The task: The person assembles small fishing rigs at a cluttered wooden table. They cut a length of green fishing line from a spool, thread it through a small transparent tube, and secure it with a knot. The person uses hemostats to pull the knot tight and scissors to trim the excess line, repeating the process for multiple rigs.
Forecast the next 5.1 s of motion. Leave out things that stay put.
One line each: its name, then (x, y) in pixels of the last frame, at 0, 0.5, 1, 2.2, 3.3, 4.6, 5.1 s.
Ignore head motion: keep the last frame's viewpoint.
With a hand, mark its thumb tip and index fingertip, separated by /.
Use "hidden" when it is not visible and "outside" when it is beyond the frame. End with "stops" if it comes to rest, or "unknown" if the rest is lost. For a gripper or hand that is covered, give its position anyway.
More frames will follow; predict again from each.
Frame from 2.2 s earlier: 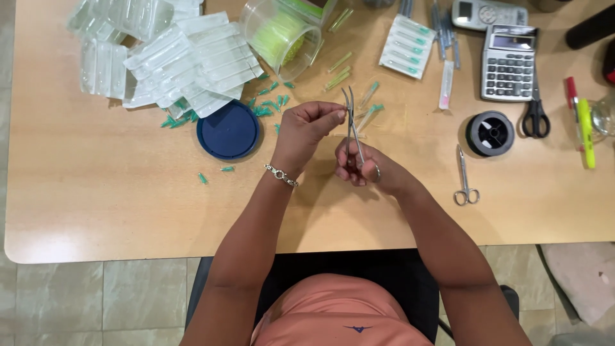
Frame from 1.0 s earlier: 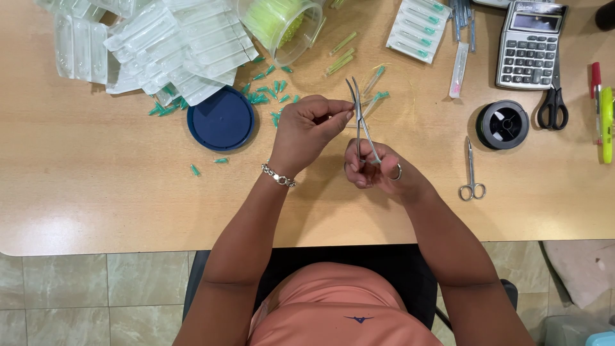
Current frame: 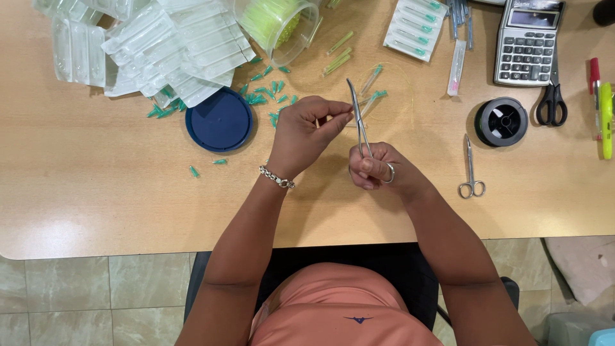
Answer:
steel hemostat clamp: (359, 120) (358, 123) (359, 121) (355, 124) (357, 123) (354, 183) (355, 181)
short piece of green fishing line: (354, 110) (345, 99) (355, 112) (348, 111) (350, 111) (346, 109) (364, 122)
left hand: (347, 117)/(350, 106) (339, 103)/(343, 97) (352, 115)/(353, 109) (347, 116)/(347, 107) (347, 117)/(350, 105) (349, 114)/(345, 104) (363, 132)/(359, 123)
right hand: (364, 162)/(363, 175) (396, 167)/(350, 171) (405, 157)/(353, 172) (373, 156)/(367, 176) (391, 151)/(369, 175) (379, 204)/(382, 180) (366, 114)/(367, 117)

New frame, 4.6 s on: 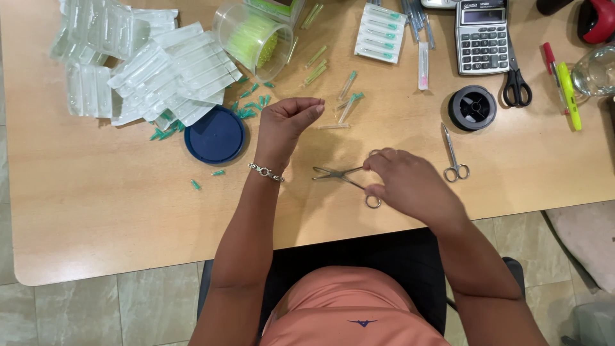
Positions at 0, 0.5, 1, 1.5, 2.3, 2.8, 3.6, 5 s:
short piece of green fishing line: (324, 104) (342, 114) (344, 114) (335, 109) (355, 119) (351, 116) (340, 109) (338, 104)
left hand: (326, 107)/(323, 100) (342, 123)/(338, 116) (342, 125)/(341, 117) (331, 109)/(327, 95) (346, 136)/(350, 119) (343, 130)/(346, 113) (328, 115)/(328, 100) (335, 111)/(331, 98)
right hand: (369, 191)/(369, 169) (341, 106)/(343, 109) (345, 106)/(345, 107) (337, 115)/(338, 118) (357, 100)/(357, 102) (352, 107)/(353, 109) (354, 107)/(350, 109) (352, 107)/(347, 111)

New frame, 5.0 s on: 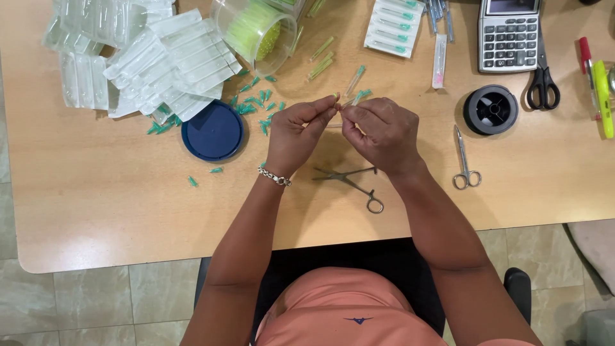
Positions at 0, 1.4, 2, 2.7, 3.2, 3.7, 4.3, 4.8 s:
short piece of green fishing line: (338, 106) (334, 124) (342, 115) (339, 119) (337, 120) (335, 120) (336, 119) (356, 101)
left hand: (335, 112)/(332, 98) (335, 130)/(327, 104) (343, 117)/(343, 109) (338, 121)/(341, 121) (333, 118)/(337, 117) (333, 115)/(338, 114) (334, 121)/(335, 120) (341, 130)/(340, 121)
right hand: (353, 110)/(347, 114) (335, 127)/(338, 127) (345, 110)/(345, 111) (333, 130)/(327, 103) (336, 131)/(328, 102) (337, 123)/(328, 105) (338, 114)/(335, 113) (359, 97)/(359, 100)

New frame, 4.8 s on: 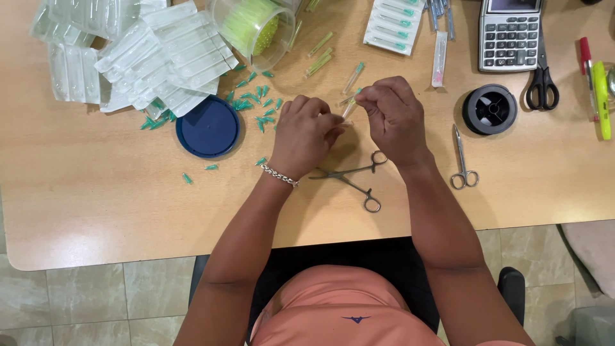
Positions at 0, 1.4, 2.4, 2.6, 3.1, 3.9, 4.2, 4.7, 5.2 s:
short piece of green fishing line: (356, 99) (347, 105) (344, 108) (341, 111) (343, 109) (343, 114) (343, 115) (346, 109) (343, 109)
left hand: (340, 128)/(339, 119) (333, 112)/(341, 110) (333, 111)/(338, 108) (334, 113)/(338, 112) (328, 114)/(341, 107) (338, 124)/(340, 124) (336, 118)/(346, 113) stops
right hand: (359, 95)/(359, 97) (351, 103)/(352, 104) (344, 107)/(345, 103) (341, 113)/(342, 102) (350, 106)/(348, 93) (338, 127)/(341, 116) (344, 118)/(348, 107) (344, 111)/(351, 103) (344, 111)/(350, 104)

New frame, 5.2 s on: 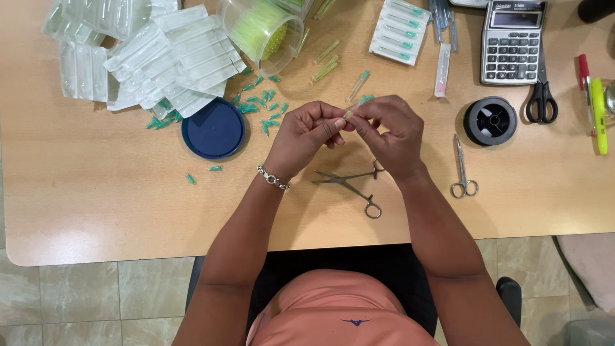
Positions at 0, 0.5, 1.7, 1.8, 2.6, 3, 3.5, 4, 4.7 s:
black spool of green fishing line: (490, 121) (490, 121) (490, 121) (490, 121) (490, 121) (492, 119) (492, 155) outside (534, 95)
short piece of green fishing line: (348, 114) (344, 121) (324, 78) stops
small transparent tube: (347, 115) (342, 121) (324, 78) stops
needle with green hub: hidden hidden (349, 111) (348, 112) (368, 124) stops
left hand: (343, 121)/(346, 114) (327, 120)/(326, 110) (344, 123)/(343, 111) (341, 120)/(341, 116) (337, 128)/(335, 117) (346, 129)/(342, 117) (465, 219)/(465, 127) (373, 152)/(379, 146) (405, 131)/(398, 57)
right hand: (349, 115)/(355, 109) (349, 122)/(350, 114) (351, 114)/(353, 108) (348, 115)/(351, 107) (385, 122)/(393, 108) (469, 124)/(523, 98) (504, 173)/(525, 123) outside (578, 91)/(558, 89)

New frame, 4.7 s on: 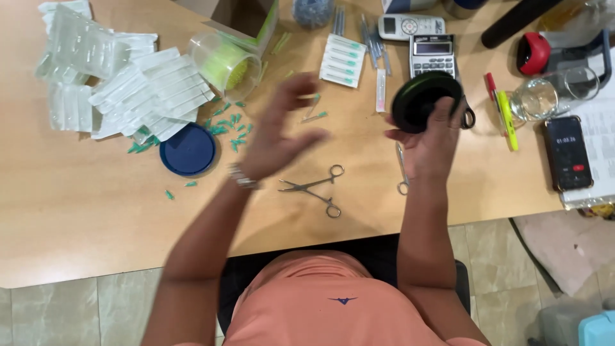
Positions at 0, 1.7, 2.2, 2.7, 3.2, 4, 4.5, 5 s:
black spool of green fishing line: (427, 102) (455, 100) (438, 103) (430, 122) (421, 127) stops
right hand: (452, 97)/(442, 97) (467, 105)/(470, 103) (446, 108)/(462, 107) (437, 128)/(451, 127) (428, 129)/(444, 137) (410, 192)/(417, 175) (403, 185)/(399, 191) (396, 171)/(396, 175)

